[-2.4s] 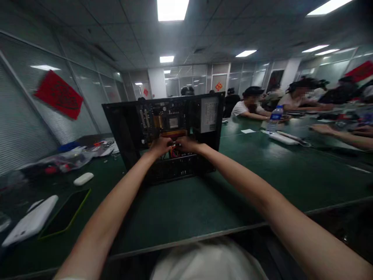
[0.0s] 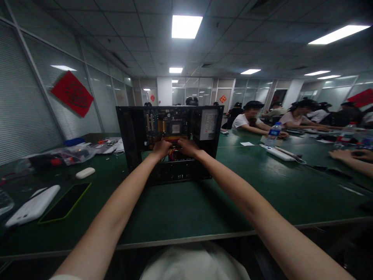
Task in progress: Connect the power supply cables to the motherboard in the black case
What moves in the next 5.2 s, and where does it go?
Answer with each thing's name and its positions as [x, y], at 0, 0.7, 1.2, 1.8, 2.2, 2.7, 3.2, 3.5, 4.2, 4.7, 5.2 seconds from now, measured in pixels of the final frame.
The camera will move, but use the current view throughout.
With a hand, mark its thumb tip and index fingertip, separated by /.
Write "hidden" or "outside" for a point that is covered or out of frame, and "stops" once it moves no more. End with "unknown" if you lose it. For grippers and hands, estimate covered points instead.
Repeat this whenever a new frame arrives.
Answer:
left hand: [173, 149]/[172, 149] [172, 150]/[172, 149] [171, 149]/[170, 148] [173, 151]/[169, 148] [171, 149]/[171, 149] [173, 148]/[172, 149] [173, 148]/[173, 149] [173, 148]/[172, 149] [171, 147]/[172, 148] [169, 153]/[167, 159] [155, 178]/[160, 170]
right hand: [177, 148]/[178, 146] [177, 149]/[177, 146] [177, 149]/[177, 146] [176, 149]/[177, 146] [177, 148]/[177, 146] [177, 149]/[177, 146] [182, 148]/[181, 148] [182, 148]/[181, 148] [181, 146]/[180, 147] [186, 158]/[191, 162] [189, 160]/[191, 162]

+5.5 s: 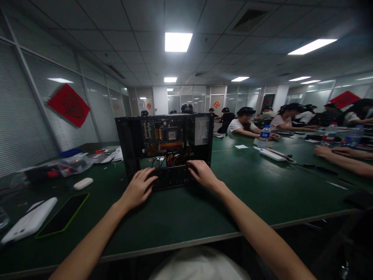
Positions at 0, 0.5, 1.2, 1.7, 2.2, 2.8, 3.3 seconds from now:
black open computer case: [167, 152] [167, 152] [169, 151] [165, 152] [168, 151] [170, 147] [187, 144]
left hand: [151, 185]/[157, 177] [149, 184]/[158, 177] [138, 172]/[129, 165] [134, 171]/[136, 170] [135, 172]/[138, 171] [138, 173]/[138, 174] [157, 171]/[155, 172]

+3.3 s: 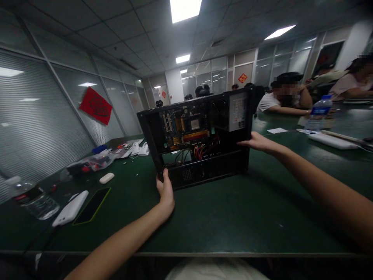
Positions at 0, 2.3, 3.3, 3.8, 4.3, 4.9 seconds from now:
black open computer case: [196, 138] [256, 132] [253, 133] [254, 133] [253, 134] [245, 131]
left hand: [164, 169]/[165, 169] [291, 197]/[257, 164] [275, 196]/[270, 181] [274, 195]/[270, 181] [274, 195]/[265, 175] [261, 181]/[235, 163]
right hand: [237, 144]/[235, 140] [271, 135]/[267, 140] [277, 132]/[277, 148] [278, 129]/[263, 137] [262, 137]/[256, 136] [237, 141]/[232, 139]

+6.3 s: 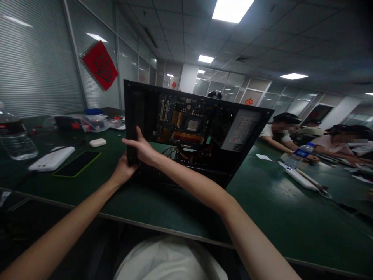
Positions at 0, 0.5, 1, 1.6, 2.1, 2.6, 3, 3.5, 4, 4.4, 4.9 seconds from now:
multicolored power cable bundle with black connector: [186, 156] [186, 156] [186, 156] [186, 156] [186, 156] [186, 156] [186, 156] [186, 156] [186, 156] [186, 156] [190, 141]
left hand: [139, 163]/[139, 148] [143, 160]/[139, 151] [138, 153]/[139, 154] [145, 148]/[145, 149] [145, 147]/[145, 147] [144, 147]/[144, 146] [147, 146]/[147, 145] [148, 145]/[148, 144] [147, 145]/[147, 145] [147, 147]/[139, 137] [181, 146]/[185, 146]

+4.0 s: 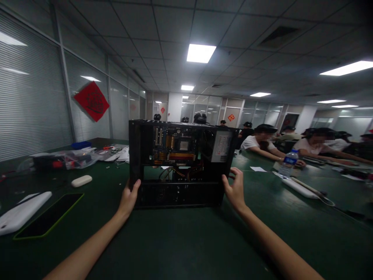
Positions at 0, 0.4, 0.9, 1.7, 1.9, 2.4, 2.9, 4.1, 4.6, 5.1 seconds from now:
multicolored power cable bundle with black connector: [182, 173] [182, 173] [181, 173] [202, 156] [198, 159] [195, 157] [196, 164] [193, 167] [200, 155] [194, 157]
left hand: [140, 178]/[140, 176] [139, 182]/[130, 171] [175, 176]/[179, 175] [195, 166]/[200, 151] [198, 165]/[203, 159] [195, 155]/[193, 149] [195, 165]/[196, 148] [197, 174]/[193, 152] [189, 153]/[188, 137] [188, 156]/[187, 149]
right hand: [224, 175]/[227, 172] [200, 174]/[198, 175] [182, 179]/[186, 184] [189, 147]/[191, 152] [185, 151]/[188, 157] [203, 148]/[197, 149] [195, 155]/[193, 148] [186, 168]/[185, 154] [195, 149]/[195, 134] [189, 156]/[186, 140]

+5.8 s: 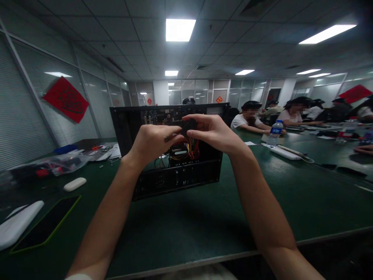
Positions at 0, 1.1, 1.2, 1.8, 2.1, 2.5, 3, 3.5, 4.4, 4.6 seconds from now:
multicolored power cable bundle with black connector: [190, 137] [178, 149] [177, 148] [177, 154] stops
left hand: [183, 138]/[181, 131] [174, 143]/[176, 138] [174, 143]/[175, 138] [174, 152]/[176, 149] [174, 153]/[176, 152] [174, 153]/[174, 153] [173, 153]/[174, 152] [173, 153]/[172, 152] stops
right hand: [185, 135]/[179, 121] [185, 143]/[173, 142] [185, 146]/[174, 141] [186, 154]/[183, 153] [184, 155]/[181, 155] [183, 156]/[181, 156] [183, 156]/[181, 156] [182, 156]/[181, 156] [183, 156]/[181, 155] [181, 153]/[179, 152]

